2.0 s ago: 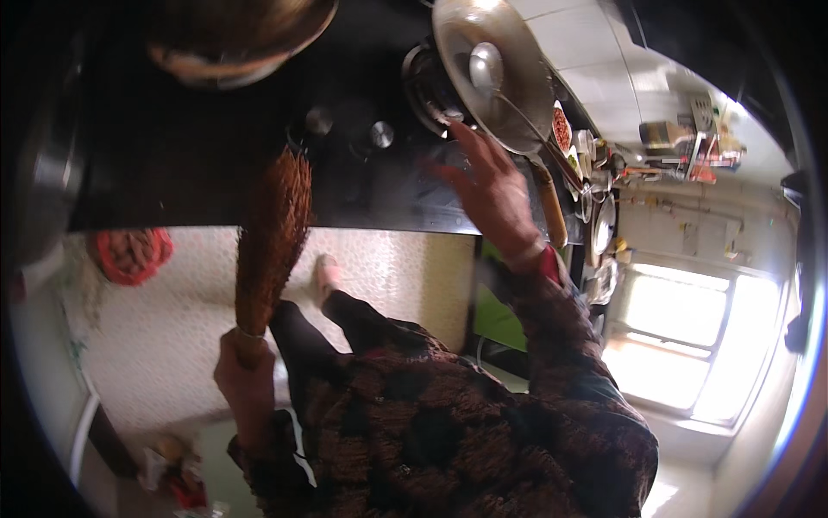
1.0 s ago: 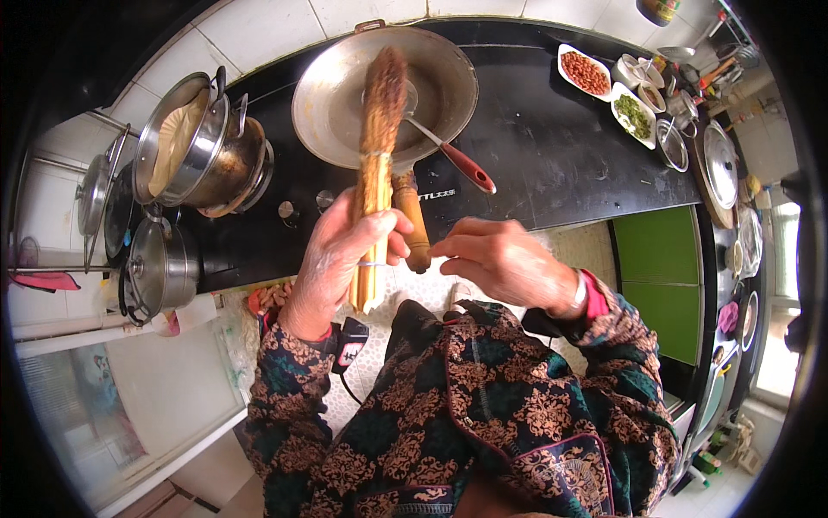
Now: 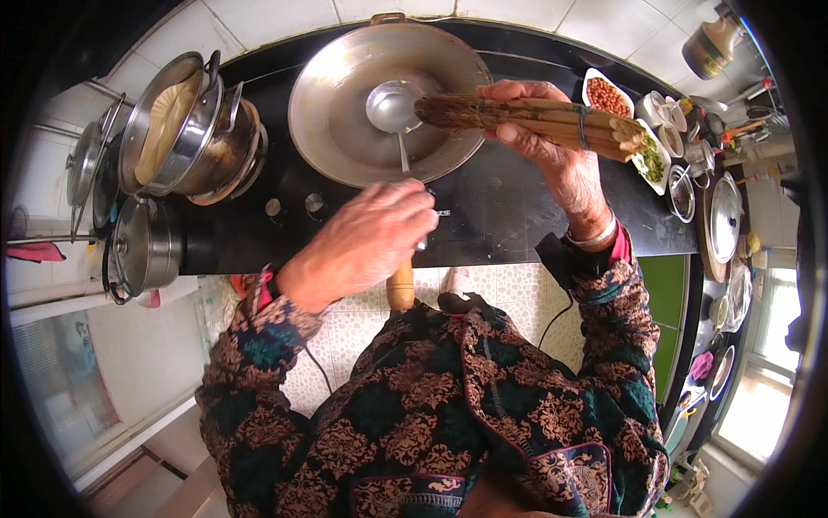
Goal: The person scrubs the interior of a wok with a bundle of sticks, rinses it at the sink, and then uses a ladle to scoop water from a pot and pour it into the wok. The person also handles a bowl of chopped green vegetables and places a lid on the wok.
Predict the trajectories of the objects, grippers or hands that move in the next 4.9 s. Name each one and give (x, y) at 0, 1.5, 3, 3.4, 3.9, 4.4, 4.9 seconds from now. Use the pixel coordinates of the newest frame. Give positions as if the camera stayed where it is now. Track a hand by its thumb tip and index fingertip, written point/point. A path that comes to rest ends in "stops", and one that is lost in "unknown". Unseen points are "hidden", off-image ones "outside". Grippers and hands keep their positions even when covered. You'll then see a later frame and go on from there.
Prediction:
bundle of sticks brush: (530, 122) (432, 89) (437, 85) (416, 98) (436, 72) (405, 54) (475, 69)
steel ladle with red handle: (405, 162) (346, 156) stops
left hand: (408, 241)/(420, 223) (318, 208)/(322, 179) (320, 213)/(324, 189) (318, 210)/(321, 186) (312, 208)/(315, 178) (314, 212)/(316, 183) (316, 205)/(321, 180)
right hand: (500, 131)/(500, 99) (420, 103)/(414, 91) (412, 98)/(412, 84) (404, 114)/(406, 99) (418, 84)/(407, 73) (402, 72)/(390, 63) (454, 76)/(450, 66)

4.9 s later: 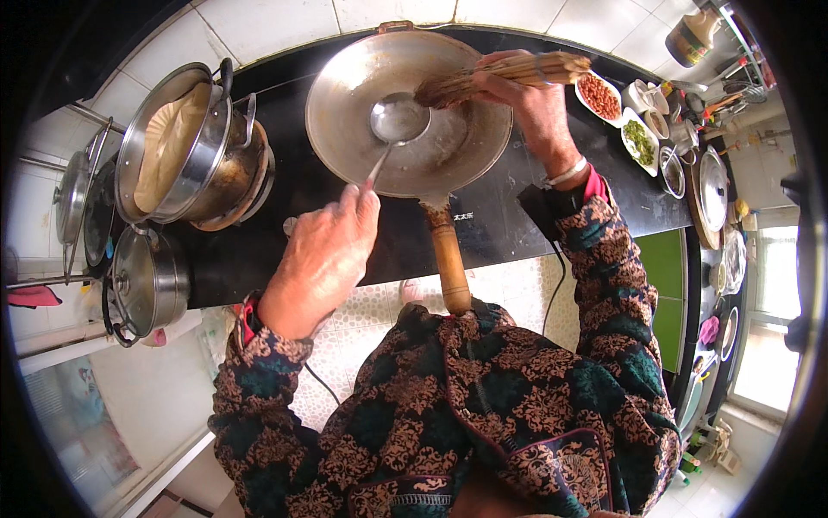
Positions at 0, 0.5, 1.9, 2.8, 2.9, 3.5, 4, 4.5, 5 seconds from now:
bundle of sticks brush: (502, 78) (515, 109) (452, 51) (543, 117) (513, 120) (538, 105) (525, 148) (574, 118) (488, 68)
steel ladle with red handle: (376, 168) (349, 154) (352, 165) (345, 162) (336, 158) (342, 173) (332, 184) (342, 196) (349, 204)
left hand: (357, 219)/(360, 193) (294, 211)/(304, 190) (321, 223)/(313, 202) (324, 236)/(323, 218) (324, 238)/(324, 219) (337, 254)/(331, 238) (340, 280)/(322, 260) (328, 298)/(310, 271) (327, 294)/(312, 270)
right hand: (482, 84)/(478, 74) (492, 116)/(493, 100) (438, 63)/(436, 52) (533, 124)/(535, 99) (487, 124)/(493, 107) (543, 103)/(536, 86) (517, 165)/(520, 130) (593, 136)/(586, 102) (476, 81)/(472, 58)

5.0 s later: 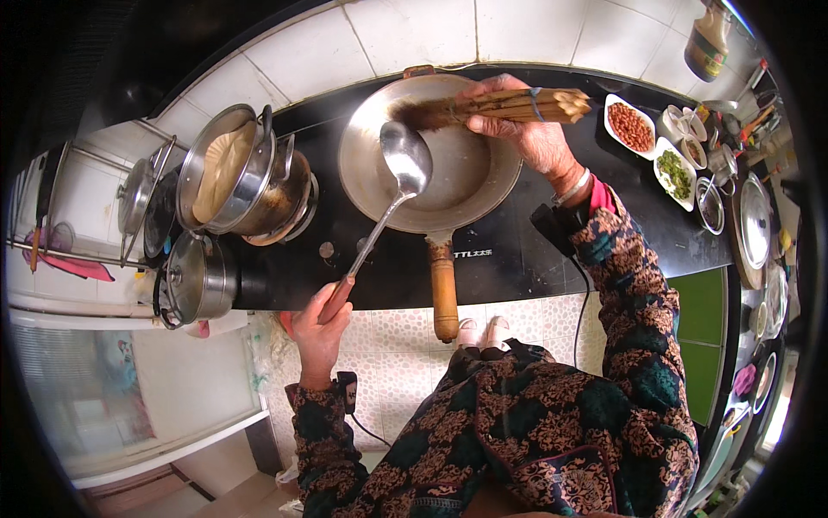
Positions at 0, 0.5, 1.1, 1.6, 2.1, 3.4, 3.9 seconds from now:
bundle of sticks brush: (489, 107) (492, 107) (467, 200) (453, 202) stops
steel ladle with red handle: (374, 233) (366, 228) (339, 199) (524, 149) (726, 244) (758, 278) (761, 271)
left hand: (347, 309)/(337, 286) (340, 297)/(331, 273) (327, 287)/(330, 265) (432, 265)/(426, 221) (630, 288)/(642, 265) (688, 280)/(688, 265) (678, 296)/(676, 282)
right hand: (467, 123)/(467, 101) (497, 116)/(483, 91) (469, 200)/(451, 175) (460, 266)/(435, 228) (710, 268)/(707, 263) (746, 281)/(750, 283) (749, 281)/(747, 282)

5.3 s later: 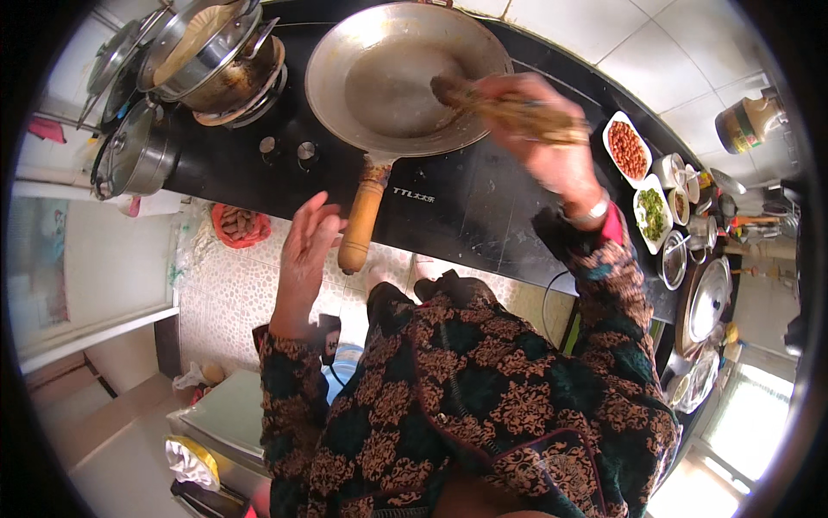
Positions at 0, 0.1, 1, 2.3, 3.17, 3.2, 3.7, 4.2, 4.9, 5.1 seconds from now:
bundle of sticks brush: (510, 111) (517, 117) (513, 68) (458, 112) (389, 100) (381, 85) (422, 113) outside outside outside
metal wok with wooden handle: (408, 80) (408, 80) (403, 76) (381, 85) (377, 82) (377, 81) (380, 76) (379, 74) (375, 75) (372, 79)
left hand: (330, 219)/(322, 197) (349, 203)/(353, 191) (374, 223)/(393, 219) (371, 218)/(384, 225) (373, 217)/(383, 225) (374, 217)/(384, 225) (371, 216)/(390, 221) (356, 223)/(374, 222) stops
right hand: (492, 125)/(488, 102) (513, 125)/(516, 105) (513, 80)/(514, 54) (490, 96)/(482, 93) (415, 87)/(409, 78) (399, 87)/(391, 76) (428, 132)/(439, 107) outside outside outside

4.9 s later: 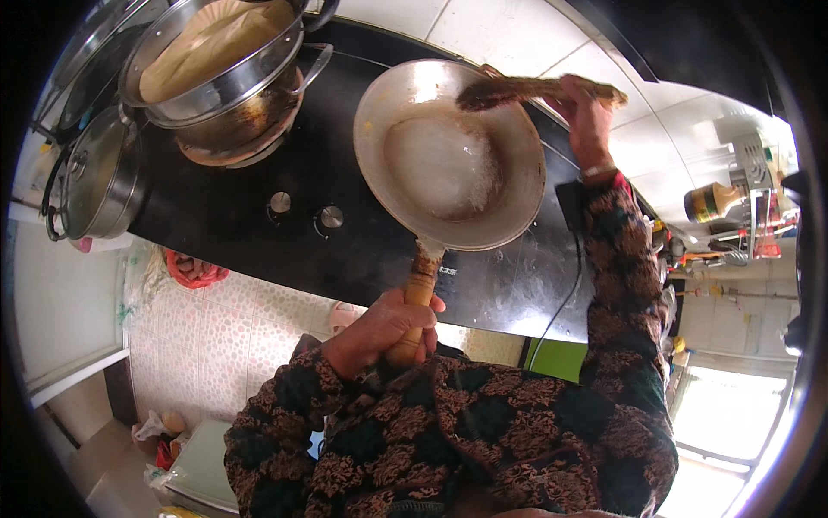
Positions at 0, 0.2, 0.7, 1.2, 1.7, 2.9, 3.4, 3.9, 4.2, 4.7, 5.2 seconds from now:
bundle of sticks brush: (541, 89) (456, 53) (493, 177) (549, 99) (498, 201) (549, 243) (481, 96) (507, 210) (505, 149) (501, 158) (513, 172)
right hand: (568, 79)/(563, 75) (469, 43)/(460, 35) (500, 204)/(499, 173) (571, 95)/(564, 86) (516, 227)/(500, 187) (563, 251)/(565, 237) (487, 106)/(493, 96) (500, 222)/(503, 207) (502, 157)/(502, 146) (502, 167)/(494, 158) (510, 174)/(503, 166)

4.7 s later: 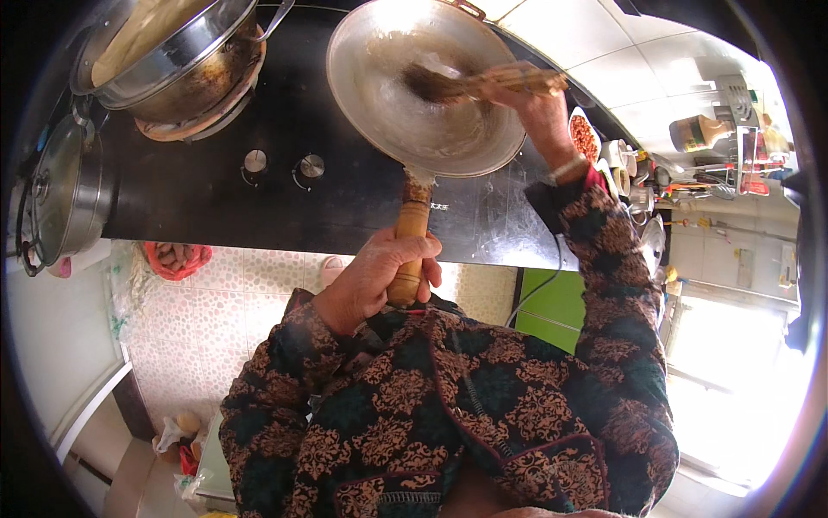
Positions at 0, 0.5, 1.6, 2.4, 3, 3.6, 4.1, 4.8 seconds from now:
bundle of sticks brush: (485, 84) (499, 98) (498, 7) (561, 164) (489, 127) (544, 138) (466, 88) (543, 136)
metal wok with wooden handle: (427, 85) (423, 85) (430, 77) (424, 73) (415, 64) (413, 62) (407, 53) (433, 49)
left hand: (434, 240)/(437, 249) (436, 243)/(437, 247) (431, 229)/(431, 236) (380, 186)/(427, 216) (406, 191)/(430, 222) (384, 187)/(415, 210) (383, 185)/(413, 203) (420, 201)/(409, 188)
right hand: (487, 94)/(478, 85) (496, 100)/(488, 93) (530, 11)/(525, 2) (568, 168)/(565, 158) (492, 135)/(484, 119) (550, 142)/(545, 129) (455, 82)/(452, 67) (544, 142)/(552, 130)

